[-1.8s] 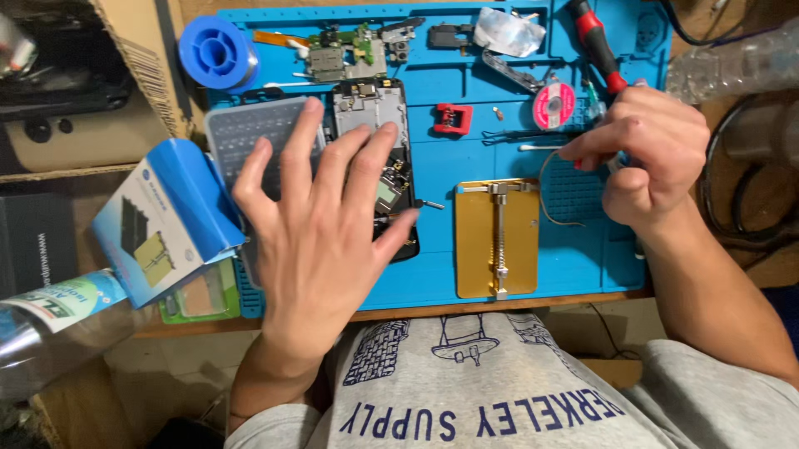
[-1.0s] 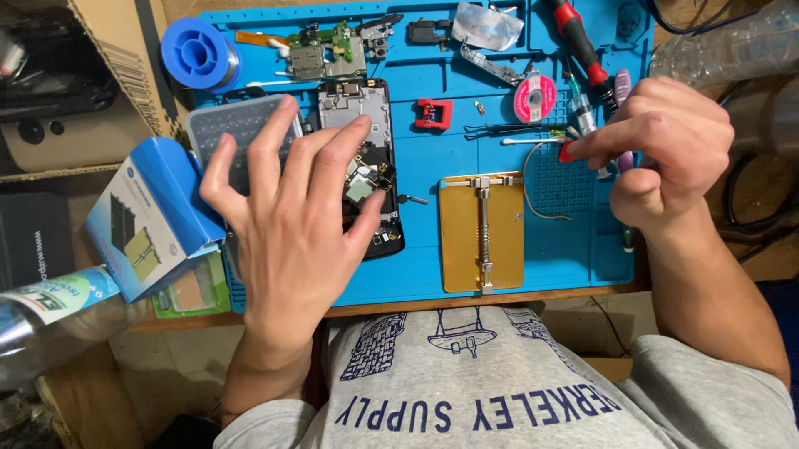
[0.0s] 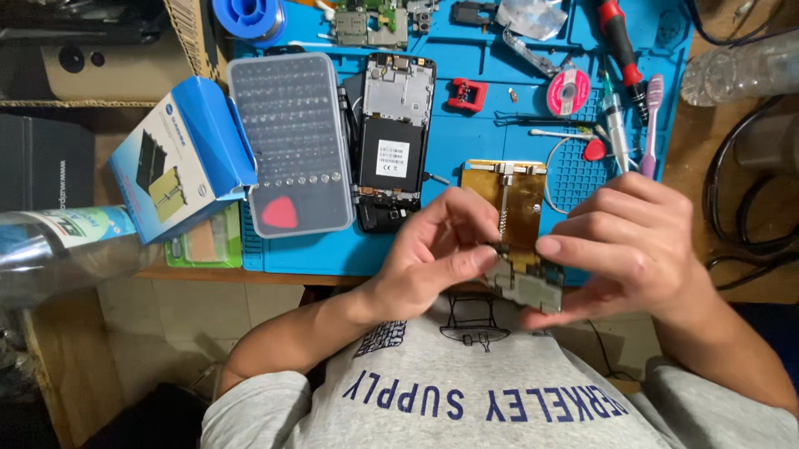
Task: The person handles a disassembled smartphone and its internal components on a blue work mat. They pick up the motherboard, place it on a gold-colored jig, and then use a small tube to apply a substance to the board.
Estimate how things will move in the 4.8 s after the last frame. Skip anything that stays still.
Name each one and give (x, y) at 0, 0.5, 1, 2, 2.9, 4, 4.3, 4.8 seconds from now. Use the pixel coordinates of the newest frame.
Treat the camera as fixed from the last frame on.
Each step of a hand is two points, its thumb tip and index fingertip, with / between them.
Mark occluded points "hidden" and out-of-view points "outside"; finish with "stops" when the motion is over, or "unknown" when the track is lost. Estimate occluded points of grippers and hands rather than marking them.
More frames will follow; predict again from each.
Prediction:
black smartphone motherboard: (526, 281) (498, 215) (308, 154) (276, 138) stops
phone chassis with white label: (393, 132) (393, 132) (393, 132) (393, 132) (386, 122) (435, 127) (385, 161) (382, 160)
left hand: (489, 255)/(486, 240) (482, 302)/(485, 285) (478, 323)/(482, 311) (478, 323)/(485, 316) (391, 335)/(395, 315) (380, 293)/(373, 278) (380, 299)/(370, 283) (383, 295)/(374, 277)
right hand: (517, 332)/(536, 235) (521, 177)/(547, 190) (304, 140)/(351, 138) (316, 177)/(320, 151) (407, 158)/(412, 167) (476, 147)/(483, 177) (414, 197)/(445, 217) (424, 180)/(419, 192)

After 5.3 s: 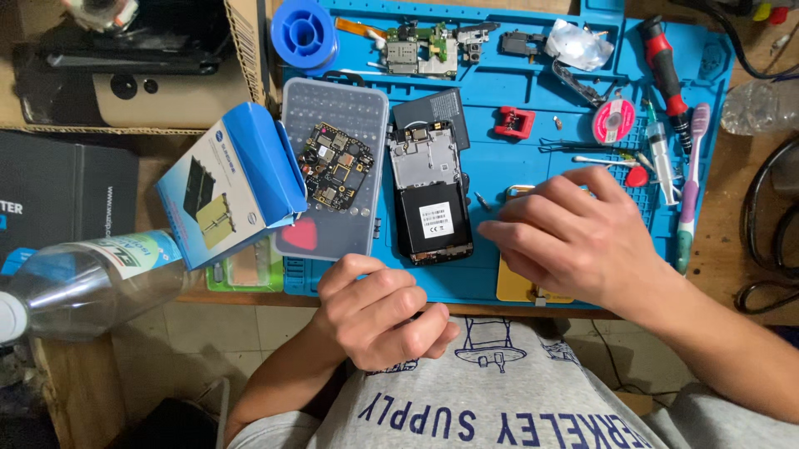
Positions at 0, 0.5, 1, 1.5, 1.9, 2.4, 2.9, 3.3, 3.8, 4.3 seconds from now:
black smartphone motherboard: (333, 167) (333, 167) (333, 167) (333, 167) (333, 167) (333, 167) (347, 166) (454, 178) (618, 243) (611, 247)
left hand: (452, 323)/(439, 310) (470, 352)/(486, 325) unknown
right hand: (496, 230)/(485, 222) (562, 228)/(563, 223) (623, 252)/(610, 238) (617, 256)/(606, 241) (541, 229)/(555, 210) (337, 234)/(339, 107) (368, 213)/(370, 124) (467, 180)/(470, 126) (650, 198)/(674, 137) (694, 222)/(664, 174)

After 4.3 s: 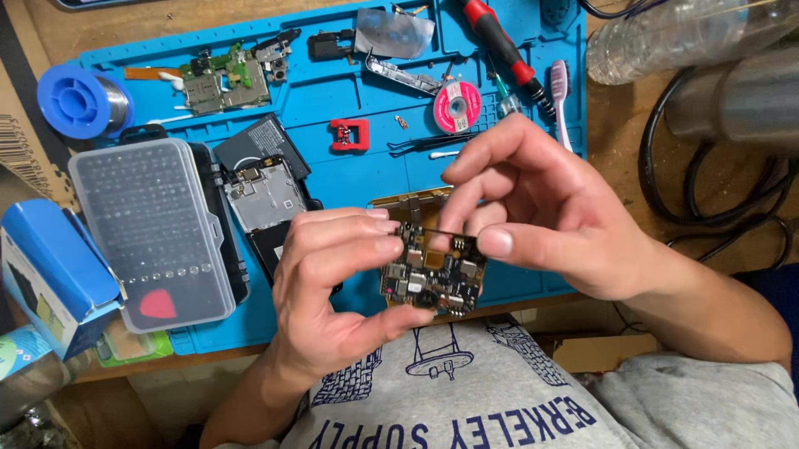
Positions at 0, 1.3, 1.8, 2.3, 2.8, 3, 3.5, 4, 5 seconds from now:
black smartphone motherboard: (433, 269) (428, 293) (426, 296) (430, 310) (428, 339) (420, 344) (398, 291) (402, 298) (404, 313)
left hand: (424, 321)/(388, 245) (432, 347)/(349, 275) (434, 348)/(329, 283) (432, 366)/(333, 299) (418, 402)/(368, 308) (388, 380)/(394, 308) (372, 306)/(366, 302) (390, 335)/(380, 304) (398, 377)/(386, 316)
right hand: (487, 238)/(461, 181) (476, 241)/(448, 209) (474, 243)/(448, 209) (479, 264)/(457, 220) (481, 300)/(465, 255) (488, 330)/(470, 280) (456, 296)/(443, 261) (452, 284)/(439, 241) (449, 287)/(437, 254)

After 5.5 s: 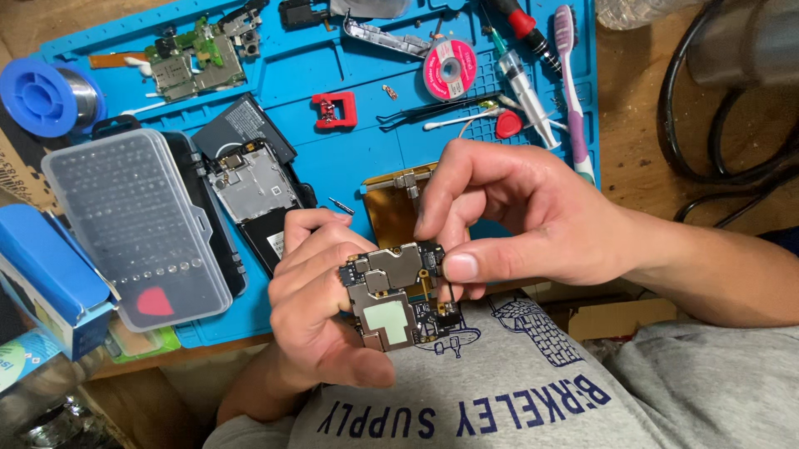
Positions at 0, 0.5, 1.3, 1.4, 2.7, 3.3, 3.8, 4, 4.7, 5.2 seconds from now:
black smartphone motherboard: (402, 297) (399, 296) (382, 349) (383, 350) (362, 262) (428, 177) (443, 146) (444, 142) (416, 188) (417, 185)
left hand: (389, 372)/(374, 299) (387, 384)/(377, 298) (354, 314)/(364, 318) (358, 310)/(367, 318) (313, 252)/(342, 244) (401, 271)/(382, 274) (441, 288)/(409, 274) (453, 304)/(412, 223) (448, 296)/(412, 265) (441, 301)/(406, 266)
right hand: (450, 269)/(433, 230) (445, 267)/(429, 232) (441, 366)/(432, 310) (439, 369)/(432, 310) (422, 287)/(408, 185) (459, 169)/(480, 115) (473, 130)/(490, 95) (476, 128)/(491, 91) (446, 173)/(438, 146) (445, 167)/(427, 147)

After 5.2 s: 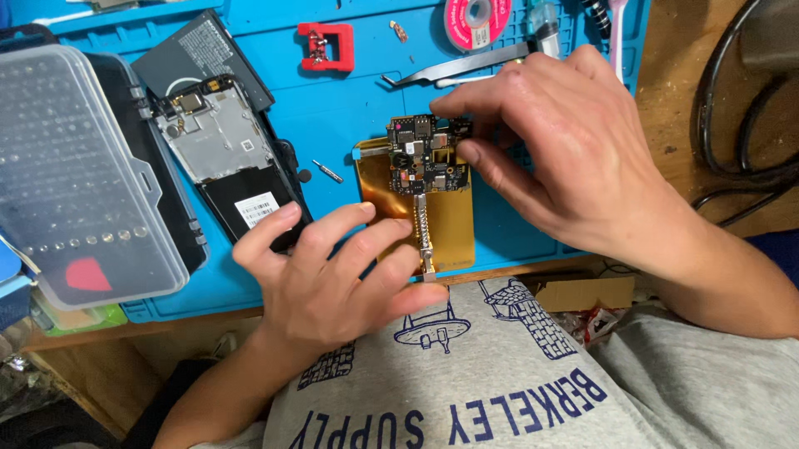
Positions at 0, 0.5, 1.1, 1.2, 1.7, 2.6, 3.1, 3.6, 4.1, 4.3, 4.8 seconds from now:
black smartphone motherboard: (429, 153) (428, 155) (422, 172) (421, 174) (422, 180) (423, 190) stops
left hand: (449, 294)/(407, 250) (425, 250)/(415, 255) (444, 275)/(399, 254) (443, 280)/(399, 245) (455, 297)/(404, 194) (465, 278)/(401, 204) (459, 291)/(401, 203) (457, 293)/(395, 216) (464, 292)/(388, 230) (462, 296)/(387, 226) (457, 296)/(390, 230)
right hand: (467, 134)/(447, 107) (467, 133)/(446, 106) (439, 210)/(438, 131) (432, 231)/(435, 130) (431, 220)/(437, 136) (441, 223)/(453, 162) (451, 217)/(471, 163) (453, 215)/(483, 173) (454, 214)/(488, 169) (453, 214)/(486, 167) (442, 223)/(470, 159)

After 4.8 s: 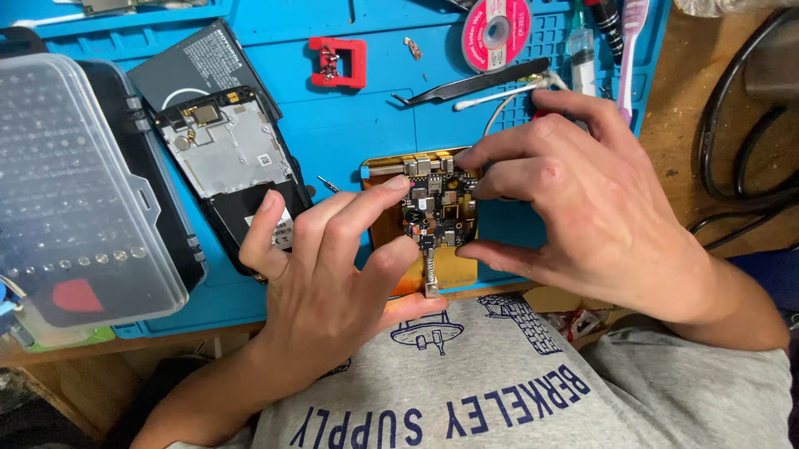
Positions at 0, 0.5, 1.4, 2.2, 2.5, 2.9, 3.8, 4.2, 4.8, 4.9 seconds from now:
black smartphone motherboard: (439, 210) (438, 210) (444, 206) (450, 201) (449, 201) (443, 203) (445, 207) (466, 203) (482, 235) (482, 235)
left hand: (461, 311)/(401, 251) (464, 306)/(392, 250) (466, 294)/(410, 235) (456, 304)/(416, 217) (454, 305)/(413, 218) (472, 302)/(414, 220) (472, 304)/(411, 229) (470, 311)/(423, 227) (473, 310)/(434, 248) (478, 318)/(445, 261)
right hand: (455, 245)/(488, 185) (450, 240)/(482, 189) (462, 240)/(481, 141) (477, 202)/(498, 141) (477, 200)/(500, 143) (475, 178)/(501, 141) (518, 276)/(509, 210) (509, 315)/(500, 210) (545, 275)/(557, 229) (571, 275)/(572, 234)

